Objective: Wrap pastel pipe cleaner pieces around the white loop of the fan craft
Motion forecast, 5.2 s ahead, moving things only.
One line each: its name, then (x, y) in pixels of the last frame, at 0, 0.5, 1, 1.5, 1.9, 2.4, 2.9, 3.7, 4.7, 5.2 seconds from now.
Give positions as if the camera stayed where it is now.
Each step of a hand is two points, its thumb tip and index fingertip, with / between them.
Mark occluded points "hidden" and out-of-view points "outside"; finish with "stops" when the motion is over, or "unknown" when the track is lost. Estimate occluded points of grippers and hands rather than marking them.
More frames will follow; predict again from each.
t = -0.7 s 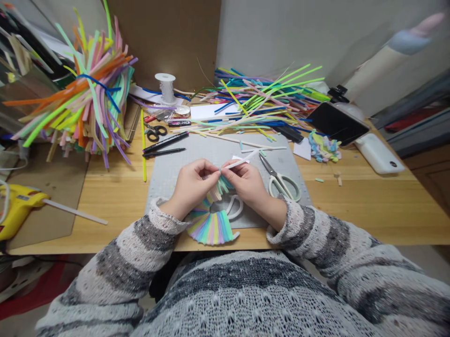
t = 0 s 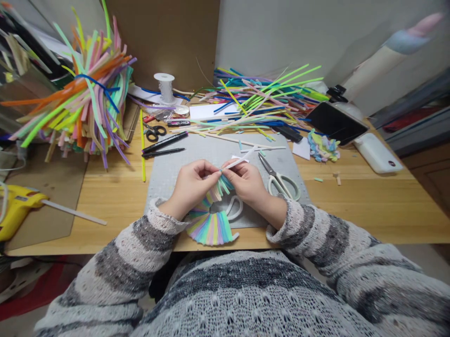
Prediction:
pastel pipe cleaner fan craft: (210, 220) (207, 221) (206, 223) (206, 218) (204, 220) (206, 218) (206, 217) (206, 212) stops
left hand: (222, 173)/(217, 175) (221, 176)/(218, 177) (225, 183)/(220, 183) (221, 177)/(216, 180) (219, 171)/(215, 172) (218, 168)/(212, 169) (217, 167)/(211, 167) (214, 163)/(209, 163) (218, 170)/(214, 169) (216, 163)/(213, 165)
right hand: (220, 170)/(222, 172) (219, 173)/(223, 173) (221, 175)/(226, 177) (218, 175)/(220, 177) (217, 176)/(221, 178) (224, 175)/(224, 173) (221, 174)/(226, 176) (223, 169)/(228, 172) (215, 182)/(214, 181) (218, 183)/(213, 179)

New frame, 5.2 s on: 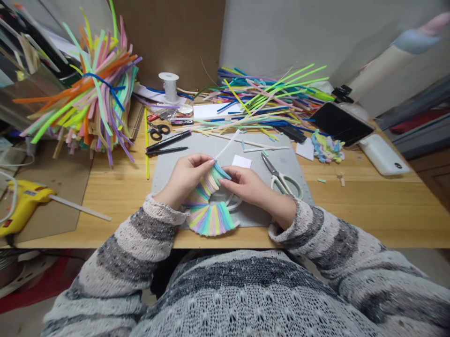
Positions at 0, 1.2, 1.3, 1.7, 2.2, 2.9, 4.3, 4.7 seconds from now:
right hand: (220, 182)/(216, 178) (232, 121)/(230, 125) unknown

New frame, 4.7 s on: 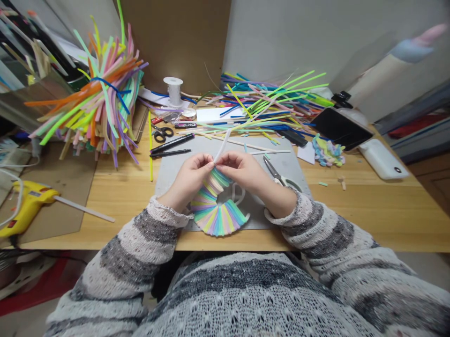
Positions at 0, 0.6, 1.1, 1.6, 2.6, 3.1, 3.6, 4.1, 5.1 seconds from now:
pastel pipe cleaner fan craft: (212, 209) (213, 211) (215, 218) (214, 222) (213, 222) (219, 223) (218, 220) stops
pale pink pipe cleaner: hidden (230, 153) (230, 155) (219, 147) (176, 153) (196, 251) (212, 250) (213, 249) (215, 245)
left hand: (220, 164)/(214, 165) (221, 164)/(214, 166) (225, 175)/(222, 176) (227, 177)/(219, 170) (223, 170)/(221, 176) (227, 172)/(227, 171) (230, 172)/(221, 172) (227, 173)/(222, 173) (223, 170)/(218, 176)
right hand: (216, 168)/(216, 168) (223, 165)/(223, 163) (227, 179)/(219, 180) (225, 180)/(219, 181) (223, 174)/(228, 179) (226, 170)/(229, 176) (224, 172)/(226, 178) (222, 174)/(229, 177) (242, 179)/(247, 166)

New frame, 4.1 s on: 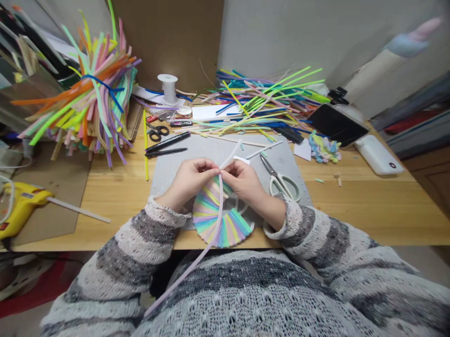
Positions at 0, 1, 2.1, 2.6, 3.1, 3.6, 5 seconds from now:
pastel pipe cleaner fan craft: (214, 217) (214, 216) (214, 218) (212, 216) (209, 206) (208, 203) (214, 217)
pale pink pipe cleaner: (209, 247) (211, 243) (216, 245) (213, 244) (299, 188) (284, 154) (224, 134)
small white square card: (242, 161) (237, 168) (237, 168) (230, 162) (220, 147) (218, 142) hidden
left hand: (222, 171)/(218, 172) (219, 169)/(214, 174) (223, 172)/(219, 176) (220, 169)/(213, 173) (213, 158)/(207, 162) (211, 155)/(206, 158) (213, 180)/(216, 179)
right hand: (217, 172)/(225, 175) (239, 177)/(244, 164) (240, 161)/(249, 159) (240, 175)/(233, 169) (246, 172)/(233, 171) (247, 159)/(237, 162) (215, 169)/(215, 174)

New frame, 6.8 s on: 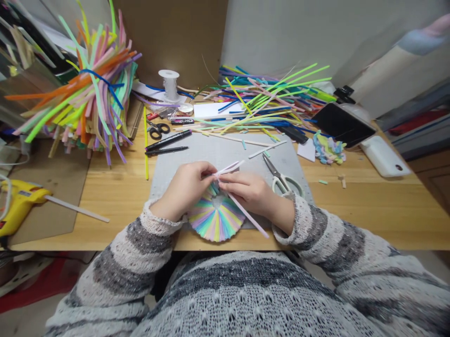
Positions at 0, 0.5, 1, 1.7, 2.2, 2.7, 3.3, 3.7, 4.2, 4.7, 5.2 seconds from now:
pastel pipe cleaner fan craft: (214, 217) (213, 217) (213, 216) (214, 216) (214, 217) (215, 217) (216, 217) (213, 211) (212, 205) (215, 209) (221, 210)
pale pink pipe cleaner: (243, 209) (238, 210) (238, 208) (236, 206) (234, 207) (234, 207) (241, 201) (250, 174) (225, 168) (243, 188) (238, 161)
small white square card: (231, 168) (229, 168) (227, 166) (227, 164) (223, 163) (223, 164) (230, 162) (224, 151) (225, 148) (236, 159) hidden
left hand: (215, 177)/(218, 176) (220, 176)/(217, 177) (221, 174)/(217, 176) (219, 173)/(215, 175) (215, 173)/(212, 177) (217, 172)/(211, 177) (220, 168)/(212, 172) (214, 159)/(207, 163) (211, 157)/(205, 160) (224, 181)/(222, 186) (230, 170)/(228, 173)
right hand: (226, 193)/(217, 190) (225, 193)/(215, 191) (225, 192)/(216, 189) (225, 191)/(216, 189) (223, 191)/(214, 190) (223, 192)/(213, 191) (227, 188)/(217, 187) (236, 174)/(231, 170) (232, 168)/(231, 171) (227, 179)/(226, 181) (235, 165)/(238, 174)

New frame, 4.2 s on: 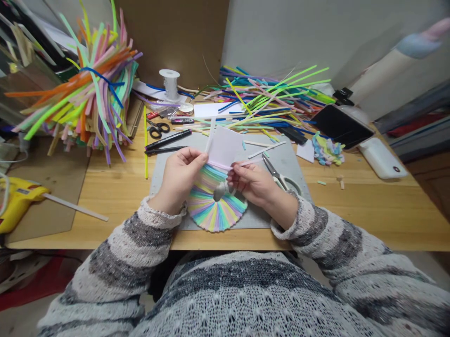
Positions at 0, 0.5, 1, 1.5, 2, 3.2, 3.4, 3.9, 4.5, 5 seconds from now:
pastel pipe cleaner fan craft: (212, 204) (215, 208) (221, 209) (221, 209) (220, 207) (219, 193) (219, 192) (219, 195) (222, 197) (223, 198)
pale pink pipe cleaner: (225, 168) (243, 188) (238, 161) (237, 170) (232, 168) (225, 159) (227, 157) (232, 158) (245, 183) (244, 186)
small white square card: (226, 148) (236, 159) hidden hidden hidden (235, 140) (235, 139) (238, 144) (239, 153) (241, 153)
left hand: (211, 156)/(206, 159) (223, 180)/(222, 186) (230, 170)/(228, 172) (231, 173)/(230, 174) (229, 173)/(229, 168) (223, 147)/(215, 149) (222, 147)/(215, 149) (219, 155)/(217, 154) (224, 162)/(225, 163) (225, 161)/(225, 163)
right hand: (232, 168)/(231, 170) (226, 178)/(226, 180) (235, 165)/(238, 174) (236, 172)/(232, 179) (236, 169)/(231, 175) (233, 171)/(229, 167) (234, 165)/(234, 173) (242, 155)/(237, 167) (230, 163)/(233, 165) (232, 163)/(234, 166)

